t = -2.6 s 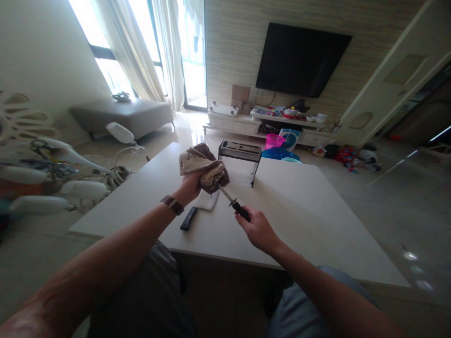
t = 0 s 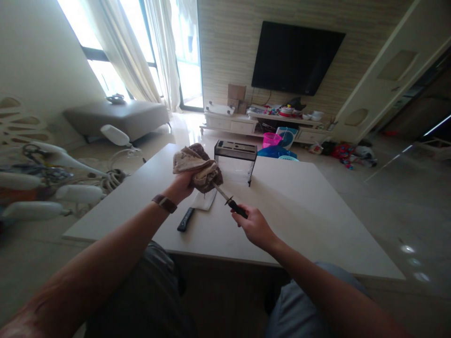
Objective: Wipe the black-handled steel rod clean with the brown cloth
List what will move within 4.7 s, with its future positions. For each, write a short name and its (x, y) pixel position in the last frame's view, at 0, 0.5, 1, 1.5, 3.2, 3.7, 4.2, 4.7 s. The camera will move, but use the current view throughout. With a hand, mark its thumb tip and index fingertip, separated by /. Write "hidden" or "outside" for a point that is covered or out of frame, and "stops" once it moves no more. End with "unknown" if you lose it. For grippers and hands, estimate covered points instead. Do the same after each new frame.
brown cloth: (198, 167) (217, 179) (215, 177) (193, 164) (196, 167) (227, 187) (216, 180) (206, 173)
black-handled steel rod: (225, 197) (235, 203) (234, 200) (224, 196) (225, 198) (242, 208) (229, 196) (229, 199)
left hand: (206, 165)/(205, 159) (225, 181)/(226, 175) (226, 177)/(225, 169) (199, 161)/(201, 156) (203, 163)/(203, 159) (234, 188)/(233, 179) unknown

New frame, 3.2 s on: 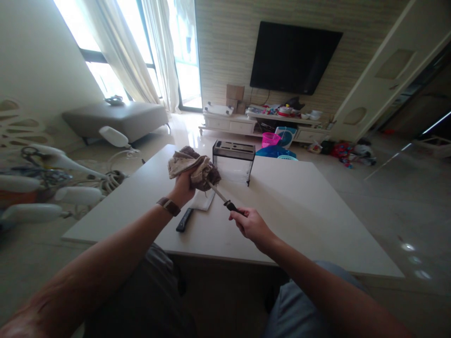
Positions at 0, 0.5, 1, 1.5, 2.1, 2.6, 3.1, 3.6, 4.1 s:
brown cloth: (194, 168) (225, 188) (214, 180) (204, 174) (221, 185) (198, 169) (222, 189) (210, 175) (200, 170)
black-handled steel rod: (223, 198) (240, 208) (227, 196) (228, 200) (238, 204) (225, 197) (240, 205) (229, 196) (226, 197)
left hand: (201, 164)/(201, 160) (232, 189)/(231, 180) unknown
right hand: (229, 212)/(229, 220) (233, 208)/(236, 214) (231, 209)/(231, 216) (233, 209)/(231, 219) (234, 208)/(234, 209) (230, 211)/(233, 215) (234, 209)/(235, 209) (231, 210)/(235, 213) (234, 209)/(235, 216)

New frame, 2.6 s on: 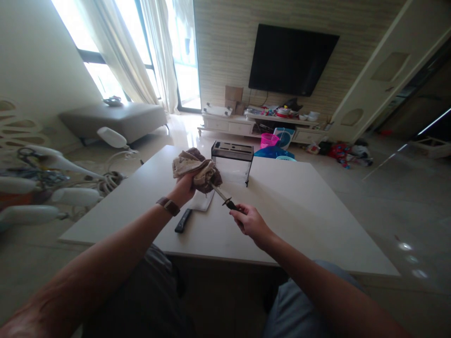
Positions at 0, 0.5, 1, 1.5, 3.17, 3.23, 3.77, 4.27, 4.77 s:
brown cloth: (197, 170) (221, 189) (209, 175) (198, 171) (195, 169) (196, 170) (220, 188) (204, 175) (192, 167)
black-handled steel rod: (223, 197) (239, 206) (227, 197) (225, 198) (222, 199) (223, 199) (238, 206) (226, 197) (222, 200)
left hand: (205, 167)/(202, 162) (231, 189)/(229, 180) (217, 173)/(216, 169) (205, 169)/(207, 165) (203, 167)/(204, 162) (204, 168)/(206, 163) (231, 188)/(229, 180) (215, 172)/(213, 168) (201, 163)/(202, 160)

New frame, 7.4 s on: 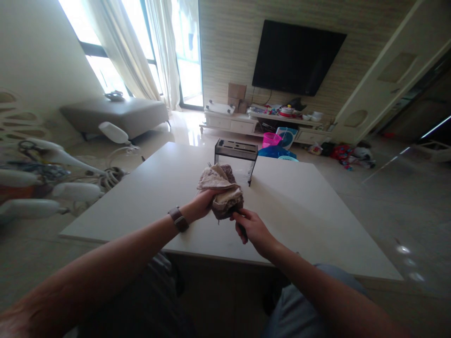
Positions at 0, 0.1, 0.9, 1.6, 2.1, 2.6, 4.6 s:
brown cloth: (221, 190) (222, 192) (206, 173) (225, 189) (220, 187) (201, 170) (203, 171)
black-handled steel rod: (236, 216) (237, 216) (227, 202) (240, 215) (235, 208) (227, 200) (227, 203)
left hand: (231, 188)/(233, 184) (233, 190)/(234, 185) (215, 171)/(215, 168) (235, 190)/(235, 181) (231, 185)/(230, 178) (212, 167)/(211, 163) (212, 167)/(213, 163)

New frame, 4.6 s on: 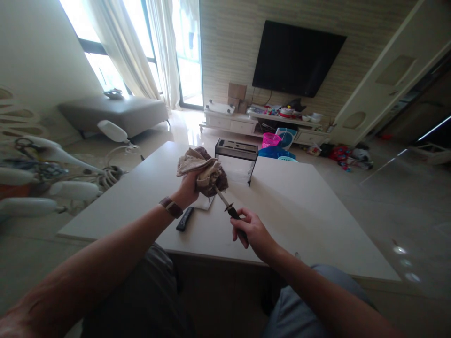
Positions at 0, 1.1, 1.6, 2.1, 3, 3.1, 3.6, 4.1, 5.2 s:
brown cloth: (202, 170) (223, 188) (213, 180) (203, 173) (227, 192) (227, 190) (226, 192) (213, 176) (221, 187)
black-handled steel rod: (226, 203) (238, 209) (225, 199) (227, 203) (241, 212) (241, 212) (241, 213) (232, 203) (237, 215)
left hand: (212, 166)/(213, 163) (233, 186)/(229, 176) unknown

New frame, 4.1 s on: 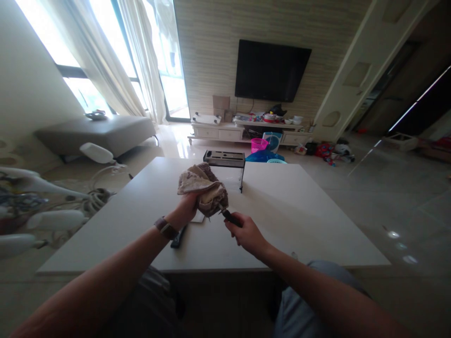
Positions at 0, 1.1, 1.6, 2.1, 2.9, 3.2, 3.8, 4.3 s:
brown cloth: (204, 189) (212, 198) (211, 200) (194, 187) (209, 199) (192, 190) (204, 195) (214, 203)
black-handled steel rod: (224, 212) (230, 223) (228, 224) (216, 215) (228, 222) (217, 215) (222, 217) (234, 220)
left hand: (212, 186)/(209, 179) (222, 197)/(222, 194) (219, 197)/(221, 193) (202, 181)/(203, 177) (217, 197)/(216, 192) (200, 185)/(200, 182) (212, 193)/(210, 186) (222, 205)/(220, 196)
right hand: (225, 223)/(226, 225) (226, 233)/(225, 229) (224, 233)/(223, 231) (223, 236)/(226, 230) (225, 227)/(227, 226) (223, 232)/(225, 229) (225, 227)/(227, 232) (225, 222)/(228, 228)

